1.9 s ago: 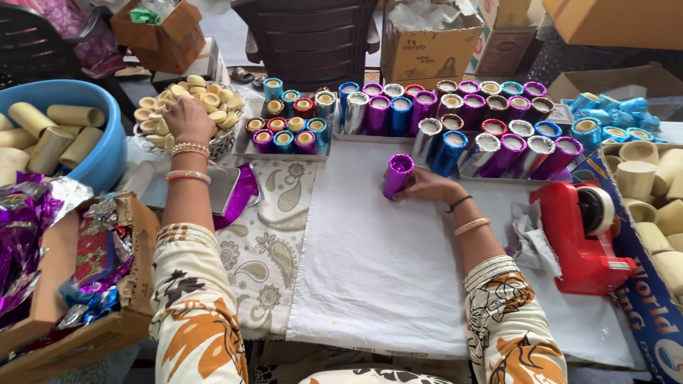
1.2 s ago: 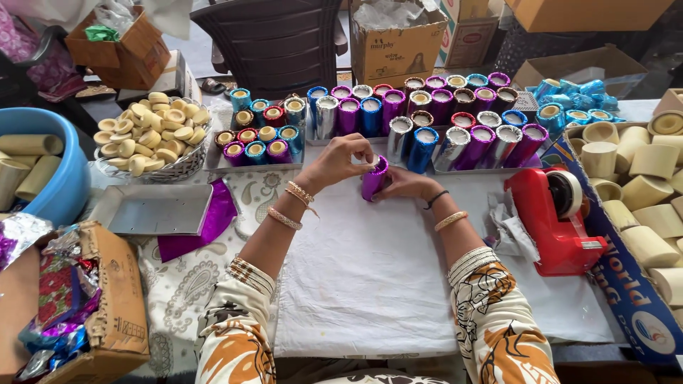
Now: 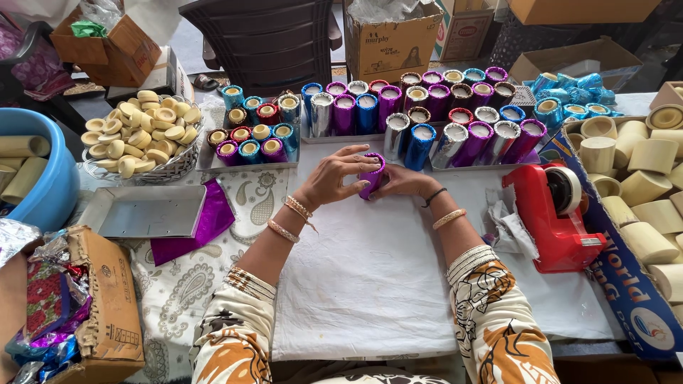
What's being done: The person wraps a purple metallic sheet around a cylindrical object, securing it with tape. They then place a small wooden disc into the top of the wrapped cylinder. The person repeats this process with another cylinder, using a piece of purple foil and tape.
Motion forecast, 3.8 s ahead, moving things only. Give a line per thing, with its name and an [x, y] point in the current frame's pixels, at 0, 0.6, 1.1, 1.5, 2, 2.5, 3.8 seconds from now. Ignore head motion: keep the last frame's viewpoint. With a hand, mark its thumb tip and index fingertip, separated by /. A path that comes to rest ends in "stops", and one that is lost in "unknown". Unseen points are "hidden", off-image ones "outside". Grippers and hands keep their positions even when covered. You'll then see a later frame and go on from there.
purple foil-wrapped cylinder: [370, 177] [371, 177] [369, 178] [363, 140] [369, 138] stops
small wooden disc: hidden [373, 164] [370, 164] [363, 125] [370, 123] stops
left hand: [365, 184]/[378, 166] [366, 176]/[367, 169] [377, 185]/[367, 131] [372, 142]/[353, 97] [377, 139]/[362, 99] [360, 168]/[342, 143] [142, 101]/[131, 95]
right hand: [371, 199]/[362, 172] [374, 199]/[368, 180] [380, 196]/[370, 167] [383, 192]/[392, 187] [383, 191]/[392, 186] [382, 192]/[391, 187] [388, 187]/[395, 183]

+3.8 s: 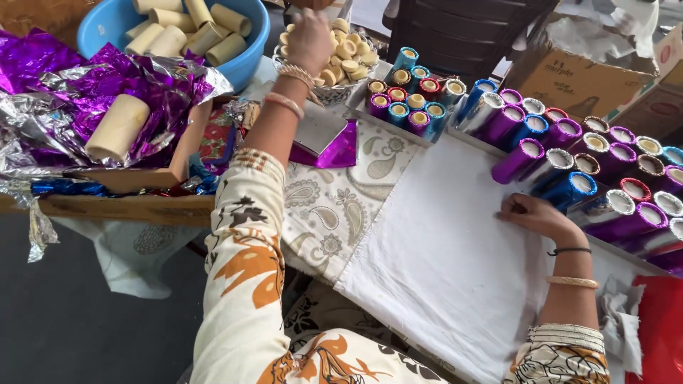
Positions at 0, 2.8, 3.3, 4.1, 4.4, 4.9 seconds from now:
bare cream cylinder: hidden hidden [482, 201] [499, 224] [490, 212] [491, 215]
white wiping cloth: [620, 325] [620, 325] [581, 223] [581, 242] [511, 211] [498, 223]
left hand: [325, 30]/[319, 21] [404, 10]/outside [496, 199]/[502, 183] [491, 237]/[504, 215] [488, 225]/[496, 203] [484, 223]/[492, 198]
right hand: [498, 216]/[506, 215] [484, 223]/[502, 226] [562, 236]/[583, 227] [585, 264]/[596, 261] [499, 217]/[505, 208] [511, 219]/[514, 218]

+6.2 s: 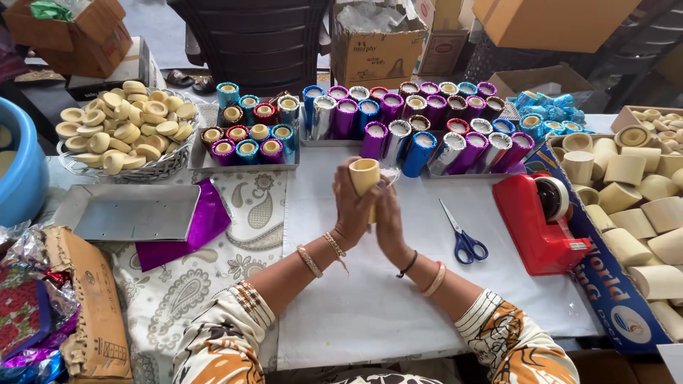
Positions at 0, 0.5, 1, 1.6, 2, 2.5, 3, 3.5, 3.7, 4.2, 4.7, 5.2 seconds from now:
bare cream cylinder: [365, 187] [364, 186] [369, 194] [387, 198] [377, 195] [375, 182] [367, 182] [373, 188] [373, 187] [370, 188] [370, 189] [366, 181]
white wiping cloth: [388, 177] [376, 172] [378, 232] [378, 232] [378, 232] [392, 188] [386, 191] [429, 185] [524, 187] [510, 195] [497, 202] [484, 209]
left hand: [382, 186]/[363, 165] [380, 174]/[369, 152] [387, 184]/[367, 163] [395, 200]/[399, 164] [395, 201]/[387, 168] [377, 196]/[379, 167] [362, 193]/[366, 169] [383, 210]/[386, 179] [387, 207]/[385, 178] [374, 209]/[377, 172] [353, 215]/[360, 184] [209, 221]/[210, 204]
right hand: [374, 198]/[381, 177] [352, 211]/[368, 172] [372, 190]/[362, 192] [400, 174]/[381, 171] [369, 196]/[359, 198] [397, 172]/[393, 171] [386, 187]/[381, 180] [434, 159]/[439, 175] [468, 182]/[477, 182] [438, 201]/[448, 193] [455, 168]/[468, 171] [397, 181]/[409, 188]

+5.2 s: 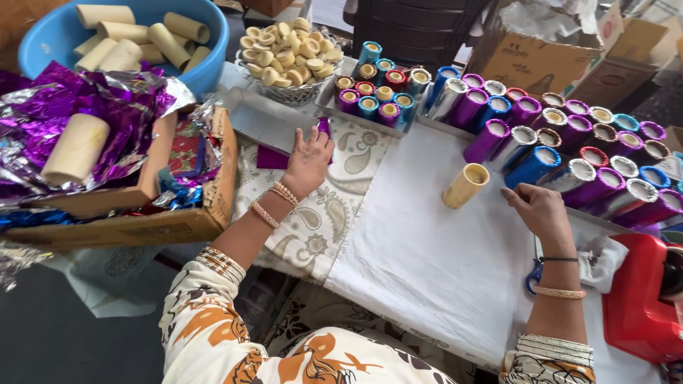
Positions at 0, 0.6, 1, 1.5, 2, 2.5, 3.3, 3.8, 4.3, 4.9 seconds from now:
bare cream cylinder: [465, 186] [465, 186] [465, 186] [465, 186] [465, 186] [465, 186] [465, 186] [465, 186] [467, 184] [511, 185]
purple and silver foil sheet: [293, 153] [293, 153] [292, 141] [304, 143] [341, 146] [419, 186] [439, 191] [426, 197] [415, 205] [444, 220]
left hand: [321, 160]/[327, 147] [322, 157]/[318, 142] [315, 143]/[319, 140] [319, 129]/[324, 128] [346, 126]/[353, 111] [421, 142]/[433, 123] [402, 182]/[415, 167] [373, 197]/[390, 185] [357, 218]/[378, 200] [366, 216]/[396, 195]
right hand: [504, 191]/[515, 204] [492, 196]/[500, 197] [490, 198]/[497, 196] [492, 200]/[498, 196] [508, 181]/[510, 194] [462, 175]/[469, 155] [472, 220]/[477, 191] [509, 169]/[506, 154] [457, 203]/[465, 173] [492, 194]/[519, 167]

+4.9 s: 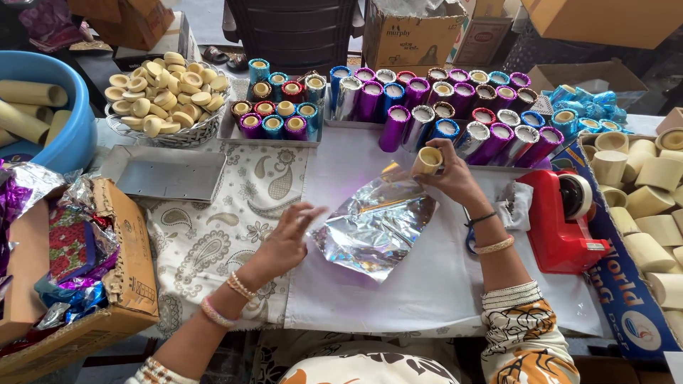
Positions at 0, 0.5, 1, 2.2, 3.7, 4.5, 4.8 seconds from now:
purple and silver foil sheet: [374, 225] [400, 217] [375, 193] [353, 222] [359, 189] stops
left hand: [302, 238]/[325, 208] [349, 235]/[349, 231] [339, 191]/[348, 185] [331, 179]/[329, 172] [350, 229]/[352, 207] [345, 207]/[350, 188] [345, 208]/[347, 179]
right hand: [413, 177]/[428, 146] [415, 177]/[428, 145] [434, 186]/[399, 175] [371, 208]/[365, 197] [372, 215]/[364, 202] [393, 183]/[380, 185] [380, 201]/[379, 188]

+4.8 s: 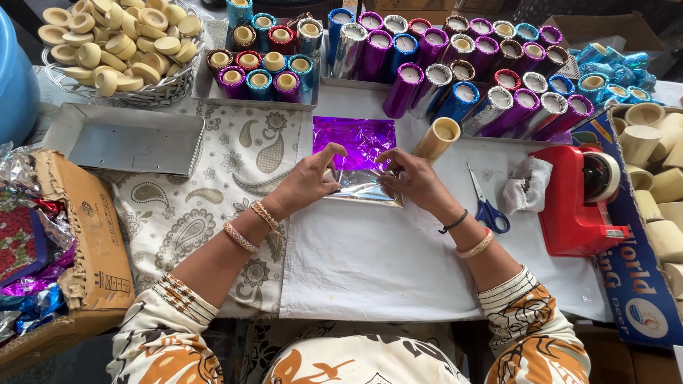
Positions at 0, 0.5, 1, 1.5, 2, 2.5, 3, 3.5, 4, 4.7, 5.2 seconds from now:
purple and silver foil sheet: [356, 161] [355, 162] [354, 161] [349, 160] [347, 160] [346, 160] [343, 162] [343, 160] [347, 160] stops
left hand: [340, 186]/[343, 154] [332, 194]/[341, 173] [328, 193]/[339, 184] [335, 190]/[335, 189] [336, 201]/[341, 188] [336, 199]/[342, 187] [334, 206]/[334, 182] [331, 216]/[327, 184] [326, 160]/[324, 142] [339, 196]/[350, 187] [326, 243]/[325, 194]
right hand: [380, 179]/[379, 163] [378, 183]/[380, 167] [379, 184]/[382, 168] [381, 177]/[385, 169] [384, 186]/[383, 164] [367, 202]/[360, 192] [364, 205]/[358, 196] [364, 210]/[346, 203] [358, 209]/[345, 200] [363, 203]/[354, 194] [377, 198]/[366, 178]

